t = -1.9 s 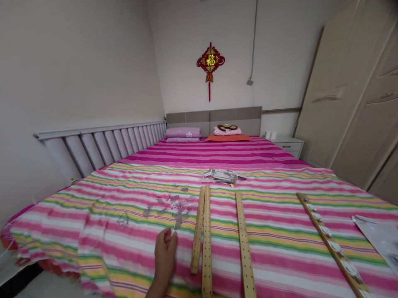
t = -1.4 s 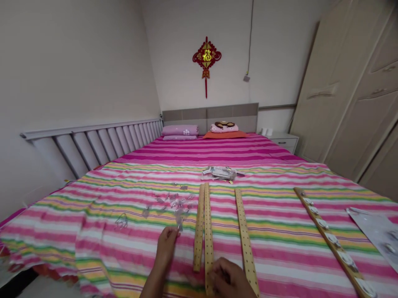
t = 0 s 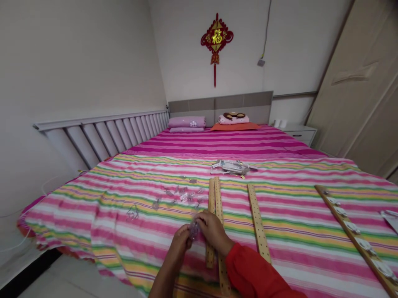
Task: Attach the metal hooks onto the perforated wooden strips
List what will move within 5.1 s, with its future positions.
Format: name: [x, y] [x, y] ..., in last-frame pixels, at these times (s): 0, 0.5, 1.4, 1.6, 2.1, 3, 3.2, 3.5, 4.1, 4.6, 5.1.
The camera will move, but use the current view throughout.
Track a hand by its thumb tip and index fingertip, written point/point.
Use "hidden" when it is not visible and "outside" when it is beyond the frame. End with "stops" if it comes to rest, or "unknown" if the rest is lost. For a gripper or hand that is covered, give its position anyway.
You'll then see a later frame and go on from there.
metal hook on clear adhesive pad: [194, 229] [192, 227] [202, 230] [211, 233] [258, 269] [284, 297] [284, 297] outside outside outside [277, 297]
left hand: [192, 231]/[191, 233] [188, 226]/[191, 227] [202, 231]/[199, 225] [210, 235]/[205, 230] [253, 265]/[247, 262] [265, 283]/[262, 291] [262, 277]/[265, 292] [268, 275]/[269, 295] [270, 276]/[265, 291] [266, 268]/[265, 290] [265, 268]/[267, 282]
right hand: [199, 220]/[192, 221] [202, 214]/[197, 219] [215, 218]/[210, 219] [225, 224]/[221, 225] [271, 276]/[267, 281] [286, 285]/outside [284, 283]/[289, 296] [279, 280]/[286, 297] [275, 276]/[284, 294] [267, 267]/[280, 289] [271, 269]/[270, 284]

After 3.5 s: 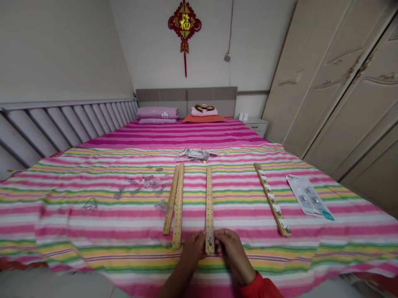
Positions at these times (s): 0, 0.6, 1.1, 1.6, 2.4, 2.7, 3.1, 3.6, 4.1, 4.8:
metal hook on clear adhesive pad: [160, 204] [160, 204] [160, 204] [160, 204] [159, 208] [160, 206] [160, 206] [158, 208] [159, 202] [198, 194]
left hand: [208, 229]/[208, 242] [210, 230]/[207, 240] [209, 225]/[207, 240] [208, 226]/[208, 235] [151, 210]/[151, 208] [152, 210]/[153, 212] [153, 210]/[154, 214] [153, 209]/[152, 216] [153, 210]/[154, 214] [156, 211]/[153, 208]
right hand: [214, 230]/[218, 240] [212, 228]/[218, 239] [208, 224]/[216, 237] [209, 224]/[210, 235] [167, 217]/[166, 219] [165, 214]/[163, 214] [166, 212]/[164, 212] [166, 210]/[164, 210] [169, 199]/[168, 203] [201, 192]/[203, 196]

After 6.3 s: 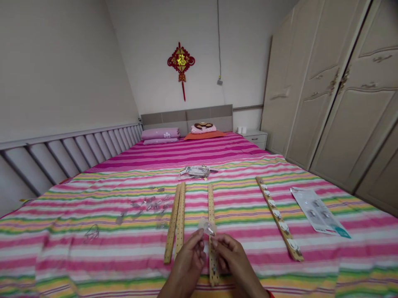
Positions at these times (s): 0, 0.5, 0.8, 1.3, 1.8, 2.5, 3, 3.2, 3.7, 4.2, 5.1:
metal hook on clear adhesive pad: [208, 231] [215, 234] [214, 236] [213, 240] [212, 241] [213, 242] stops
metal hook on clear adhesive pad: [161, 225] [161, 225] [161, 225] [161, 225] [161, 225] [161, 225] [161, 225] [161, 225] [161, 226] [161, 225] [173, 226]
left hand: [203, 232]/[200, 231] [213, 228]/[208, 230] [213, 231]/[208, 232] [212, 232]/[211, 235] [210, 237]/[209, 236] [210, 236]/[206, 235] [212, 232]/[205, 236] [206, 228]/[203, 235] [154, 236]/[160, 230] [152, 232]/[158, 231] [171, 228]/[168, 234]
right hand: [215, 238]/[214, 243] [220, 232]/[221, 237] [222, 234]/[222, 243] [217, 238]/[223, 246] [217, 239]/[222, 247] [217, 239]/[222, 249] [212, 231]/[222, 247] stops

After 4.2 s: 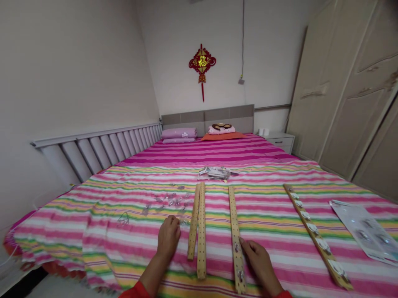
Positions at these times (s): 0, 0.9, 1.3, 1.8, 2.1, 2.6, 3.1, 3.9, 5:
metal hook on clear adhesive pad: [183, 220] [199, 223] [222, 235] [236, 242] [241, 249] [244, 261] [248, 245] [236, 223] [235, 226]
left hand: [175, 226]/[181, 226] [196, 224]/[193, 230] [213, 235]/[217, 237] [225, 246]/[231, 250] [229, 246]/[232, 249] [232, 253]/[233, 254] [247, 239]/[246, 241] [233, 223]/[231, 221] [234, 224]/[231, 223]
right hand: [240, 237]/[249, 253] [243, 235]/[248, 251] [240, 242]/[243, 255] [244, 247]/[243, 253] [245, 248]/[241, 246] [246, 257]/[242, 253] [248, 249]/[250, 258] [241, 226]/[243, 231] [239, 225]/[243, 231]

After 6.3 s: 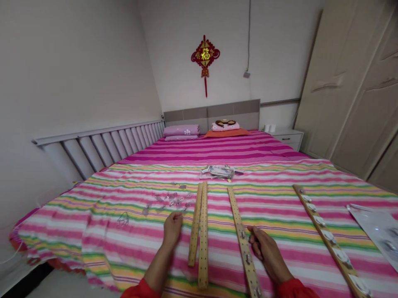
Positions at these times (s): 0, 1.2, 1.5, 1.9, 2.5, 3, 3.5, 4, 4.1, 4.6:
metal hook on clear adhesive pad: hidden [180, 201] [176, 202] [193, 231] [231, 250] [247, 238] [241, 239] [233, 241] [232, 241] [241, 243]
left hand: [183, 215]/[183, 216] [183, 205]/[182, 210] [179, 204]/[177, 211] [189, 229]/[188, 229] [227, 244]/[226, 250] [234, 235]/[233, 234] [246, 248]/[241, 241] [233, 242]/[230, 248] [232, 244]/[229, 248] unknown
right hand: [255, 226]/[249, 229] [254, 224]/[249, 230] [255, 224]/[249, 230] [250, 228]/[249, 232] [236, 254]/[238, 255] [254, 238]/[256, 248] [247, 239]/[249, 248] [251, 240]/[247, 238] [248, 246]/[245, 243] [249, 242]/[250, 250]

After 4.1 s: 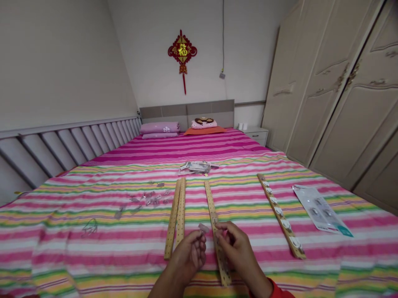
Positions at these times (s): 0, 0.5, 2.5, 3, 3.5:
metal hook on clear adhesive pad: [204, 228] [211, 228] [212, 204] [211, 205] [211, 212]
right hand: [216, 230]/[214, 228] [217, 226]/[218, 233] [214, 202]/[219, 205] [214, 200]/[217, 207] [217, 207]/[217, 217]

